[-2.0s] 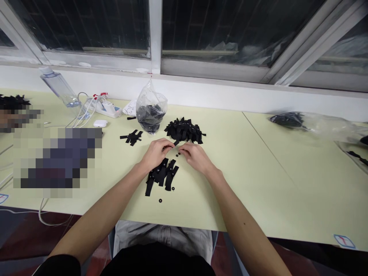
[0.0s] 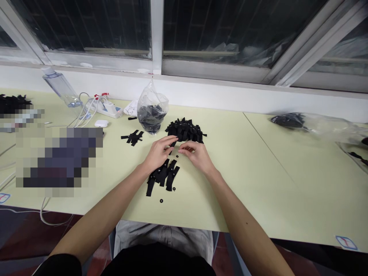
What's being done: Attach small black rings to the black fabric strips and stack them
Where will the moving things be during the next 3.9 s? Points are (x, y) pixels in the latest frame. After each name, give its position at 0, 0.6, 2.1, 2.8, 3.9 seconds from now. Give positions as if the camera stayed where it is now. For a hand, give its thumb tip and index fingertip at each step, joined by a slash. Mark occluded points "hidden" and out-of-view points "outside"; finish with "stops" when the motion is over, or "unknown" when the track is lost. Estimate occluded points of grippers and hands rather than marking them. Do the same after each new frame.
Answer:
black fabric strip: (173, 144) (175, 144) (179, 146) (183, 147) (178, 147)
small black ring: (177, 156) (177, 156) (177, 156) hidden (175, 146)
left hand: (172, 148)/(180, 140) (174, 149)/(181, 139) (180, 152)/(187, 142) (178, 156)/(176, 158) (176, 144)/(178, 145)
right hand: (179, 150)/(179, 151) (180, 149)/(179, 148) (182, 146)/(183, 143) (188, 143)/(190, 142) (179, 147)/(181, 145)

